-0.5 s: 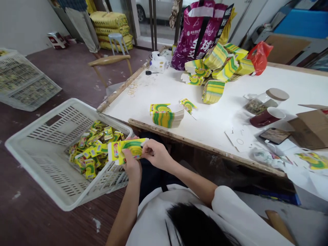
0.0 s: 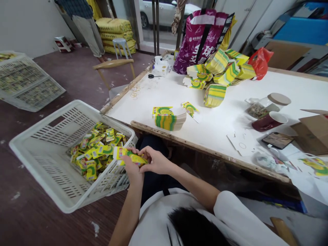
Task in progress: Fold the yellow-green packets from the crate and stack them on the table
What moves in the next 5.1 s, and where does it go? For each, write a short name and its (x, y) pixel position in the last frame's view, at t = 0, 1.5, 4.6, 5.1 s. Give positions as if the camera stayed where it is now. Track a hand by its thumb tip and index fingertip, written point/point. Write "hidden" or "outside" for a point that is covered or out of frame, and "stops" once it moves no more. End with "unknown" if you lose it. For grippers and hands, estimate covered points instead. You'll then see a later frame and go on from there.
yellow-green paper carton: (131, 157) (150, 151) (158, 134) (138, 134)
left hand: (121, 154)/(132, 150) (154, 157)/(145, 144) unknown
right hand: (138, 172)/(141, 156) (154, 147)/(145, 135) (160, 138)/(159, 127) unknown

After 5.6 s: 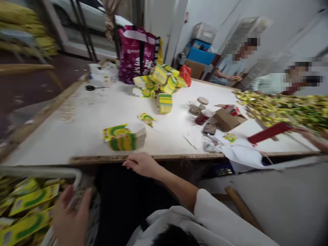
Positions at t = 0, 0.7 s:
left hand: (92, 188)/(74, 185) (95, 165)/(92, 162)
right hand: (124, 164)/(126, 169) (123, 138)/(129, 133)

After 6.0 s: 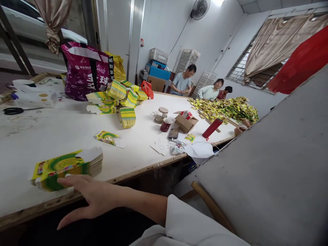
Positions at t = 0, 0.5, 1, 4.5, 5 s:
yellow-green paper carton: (61, 164) (61, 164) (56, 170) (45, 229) (39, 233)
right hand: (54, 233)/(56, 181) (78, 191)/(77, 197) (82, 160)/(80, 159) (54, 228)/(36, 237) (47, 243)/(34, 216)

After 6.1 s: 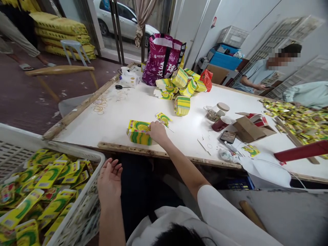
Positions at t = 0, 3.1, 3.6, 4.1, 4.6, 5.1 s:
yellow-green paper carton: (140, 126) (137, 162) hidden hidden hidden hidden
yellow-green paper carton: hidden (142, 126) (142, 126) (142, 126) (139, 127) (135, 131)
right hand: (146, 133)/(150, 128) (141, 165)/(136, 159) (138, 172)/(140, 142) (151, 149)/(151, 152) (146, 129)/(149, 127) (142, 138)/(142, 133)

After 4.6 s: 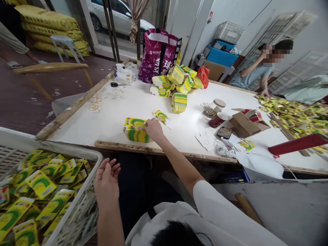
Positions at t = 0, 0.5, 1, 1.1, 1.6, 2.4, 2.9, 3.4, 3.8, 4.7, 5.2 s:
yellow-green paper carton: (136, 124) (131, 128) (106, 174) (117, 164) (133, 167) (135, 169) (137, 168) (38, 187) stops
yellow-green paper carton: hidden hidden (137, 124) (137, 124) (137, 124) (137, 124) (137, 124) (137, 124) (136, 122) (124, 162) (139, 167)
left hand: (110, 162)/(109, 159) (117, 163)/(119, 155) (86, 183)/(107, 168) (106, 168)/(113, 166) (142, 173)/(128, 156) (142, 169)/(128, 155) (142, 174)/(135, 163) unknown
right hand: (143, 126)/(146, 124) (139, 135)/(139, 130) (118, 187)/(121, 171) (125, 169)/(128, 164) (139, 168)/(134, 169) (138, 167)/(125, 157) (142, 174)/(137, 170) (142, 133)/(142, 128) (144, 129)/(145, 124) (139, 156)/(135, 158) (131, 160)/(133, 146)

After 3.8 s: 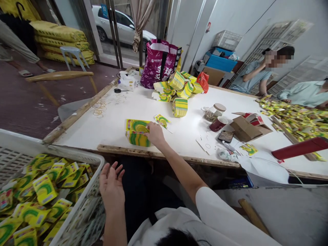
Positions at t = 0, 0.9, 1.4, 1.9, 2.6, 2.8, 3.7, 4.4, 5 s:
yellow-green paper carton: (138, 126) (127, 165) (142, 170) (138, 170) (134, 170) (135, 174) hidden hidden hidden
yellow-green paper carton: hidden (139, 128) (139, 128) (139, 128) (139, 128) (139, 128) (138, 126) (111, 177) (132, 169)
left hand: (113, 167)/(110, 163) (118, 172)/(102, 162) (146, 173)/(135, 160) (144, 174)/(130, 161) (141, 176)/(132, 164) (141, 178)/(134, 166) (109, 168)/(111, 165) (99, 183)/(112, 172) (135, 177)/(115, 161)
right hand: (146, 133)/(147, 128) (141, 160)/(138, 162) (134, 164)/(136, 149) (139, 169)/(129, 155) (139, 176)/(131, 167) (140, 174)/(136, 175) (144, 132)/(146, 127) (120, 189)/(122, 174) (139, 168)/(136, 171)

